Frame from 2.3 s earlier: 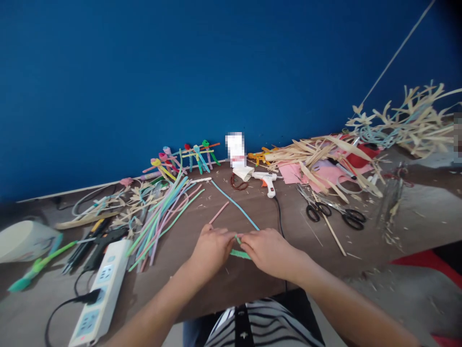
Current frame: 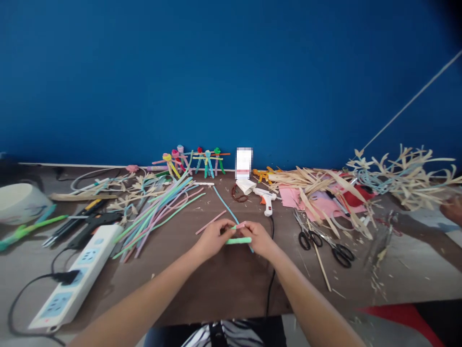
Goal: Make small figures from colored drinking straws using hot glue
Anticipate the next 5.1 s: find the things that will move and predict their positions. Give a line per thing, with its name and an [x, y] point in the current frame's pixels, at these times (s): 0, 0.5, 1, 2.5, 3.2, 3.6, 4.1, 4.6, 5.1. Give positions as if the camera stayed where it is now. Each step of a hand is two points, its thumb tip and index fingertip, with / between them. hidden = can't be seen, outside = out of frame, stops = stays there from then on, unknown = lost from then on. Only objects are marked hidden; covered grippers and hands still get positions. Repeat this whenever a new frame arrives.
green straw figure with blue head: [232, 237] [233, 230] [223, 232] [230, 254] [221, 250] [232, 249] [222, 238] [232, 256] [226, 247]
left hand: [235, 230]/[239, 230] [238, 224]/[240, 229] [233, 221]/[236, 228] [235, 243]/[239, 243] [235, 242]/[232, 250] [237, 236]/[240, 237] [237, 231]/[236, 239] [234, 241]/[236, 244] [239, 237]/[239, 244]
right hand: [240, 229]/[240, 237] [243, 226]/[238, 229] [242, 230]/[242, 237] [236, 234]/[245, 243] [242, 239]/[232, 233] [240, 234]/[243, 241] [247, 239]/[237, 224] [237, 236]/[245, 244] [245, 240]/[238, 237]

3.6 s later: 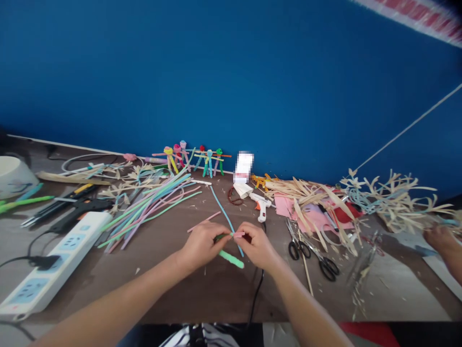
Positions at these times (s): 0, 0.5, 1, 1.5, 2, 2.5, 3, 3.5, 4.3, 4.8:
green straw figure with blue head: [225, 251] [216, 238] [224, 257] [220, 247] [224, 254] [222, 241] [216, 242] [221, 250] [220, 258] [217, 251]
left hand: [232, 238]/[234, 239] [232, 233]/[229, 241] [228, 242]/[229, 246] [234, 239]/[232, 246] [230, 241]/[232, 243] [232, 231]/[234, 236] [232, 236]/[229, 244] [231, 239]/[231, 245] [223, 242]/[224, 243] [221, 240]/[221, 242]
right hand: [235, 236]/[237, 244] [241, 242]/[232, 226] [231, 238]/[238, 246] [239, 242]/[233, 238] [238, 238]/[232, 239] [237, 235]/[235, 238] [237, 238]/[232, 232] [235, 239]/[233, 239] [229, 240]/[229, 245] [231, 228]/[227, 243]

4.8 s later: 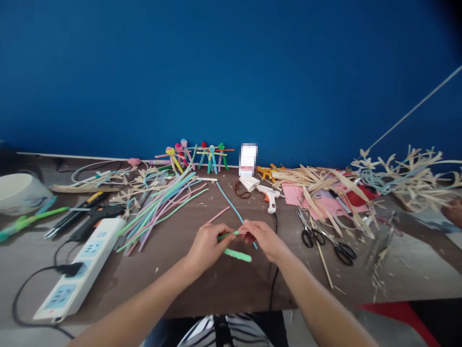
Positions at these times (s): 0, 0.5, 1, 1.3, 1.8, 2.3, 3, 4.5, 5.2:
green straw figure with blue head: [230, 247] [228, 248] [211, 237] [220, 234] [228, 230] [229, 232] [229, 230] [233, 235] [221, 250]
white hot glue gun: [270, 195] [270, 195] [270, 195] [271, 195] [284, 206] [273, 221] [278, 215] [271, 196] [271, 196]
left hand: [233, 235]/[233, 237] [231, 237]/[232, 239] [217, 227]/[218, 228] [227, 224]/[228, 228] [234, 221]/[236, 221] [235, 221]/[236, 222] [234, 220]/[234, 222] [229, 224]/[237, 221] [231, 229]/[222, 247]
right hand: [242, 223]/[239, 237] [236, 233]/[236, 238] [231, 213]/[231, 221] [269, 199]/[276, 200] [281, 216]/[281, 212] [277, 236]/[278, 228] [280, 229]/[281, 222] [233, 249]/[233, 250] [229, 270]/[227, 277]

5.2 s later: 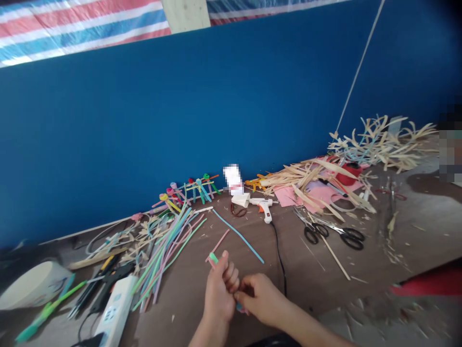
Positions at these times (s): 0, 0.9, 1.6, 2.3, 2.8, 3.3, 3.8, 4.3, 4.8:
green straw figure with blue head: [223, 277] [234, 269] [238, 265] [238, 276] [237, 282] [223, 279] [210, 276] stops
long light green straw: [175, 258] [175, 258] [175, 258] [175, 258] [175, 258] [175, 258] [173, 259] [182, 258] [243, 248]
left hand: [225, 252]/[222, 273] [234, 263]/[237, 252] [244, 268]/[249, 268] [242, 270]/[247, 272] [243, 275]/[243, 279] unknown
right hand: [237, 295]/[238, 302] [240, 278]/[246, 292] [254, 261]/[251, 243] [247, 273]/[249, 272] [248, 271]/[246, 273] [246, 271]/[241, 259] [260, 266]/[256, 265] [253, 261]/[247, 252] [290, 217]/[282, 222]

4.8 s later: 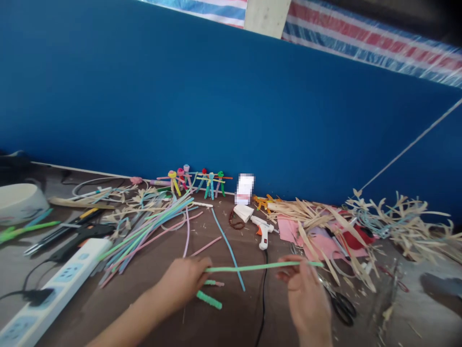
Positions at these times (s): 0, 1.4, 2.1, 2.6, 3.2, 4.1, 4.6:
green straw figure with blue head: [204, 293] [221, 283] [221, 285] [222, 287] [220, 292] [220, 293] [216, 296]
long light green straw: [238, 269] hidden [293, 327] [294, 322] [285, 298] [280, 299] [279, 293]
left hand: [206, 267]/[206, 272] [234, 270]/[233, 273] [234, 269]/[234, 270] [236, 271]/[234, 274] [237, 275]/[234, 280] [236, 274]/[234, 270] [234, 276]/[234, 273]

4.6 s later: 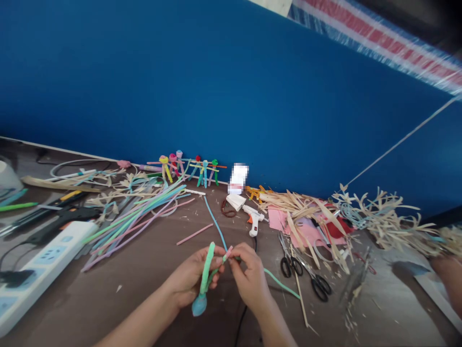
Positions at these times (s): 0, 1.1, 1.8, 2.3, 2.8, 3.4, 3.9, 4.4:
green straw figure with blue head: [207, 276] [207, 280] [207, 280] [195, 277] [196, 272] [201, 267] stops
white hot glue gun: [254, 217] [254, 217] [254, 217] [254, 218] [253, 225] [250, 239] [249, 241] [247, 240]
long light green straw: [267, 273] [265, 267] [265, 273] [245, 271] [247, 273] [255, 293] stops
left hand: [225, 258]/[225, 256] [225, 261]/[223, 261] [225, 261]/[226, 260] [212, 258]/[212, 257] [213, 255]/[212, 253] [220, 253]/[219, 256] [219, 255]/[219, 255] [217, 253]/[217, 258]
right hand: [233, 260]/[225, 260] [234, 264]/[227, 265] [233, 267]/[227, 267] [255, 221]/[261, 221] unknown

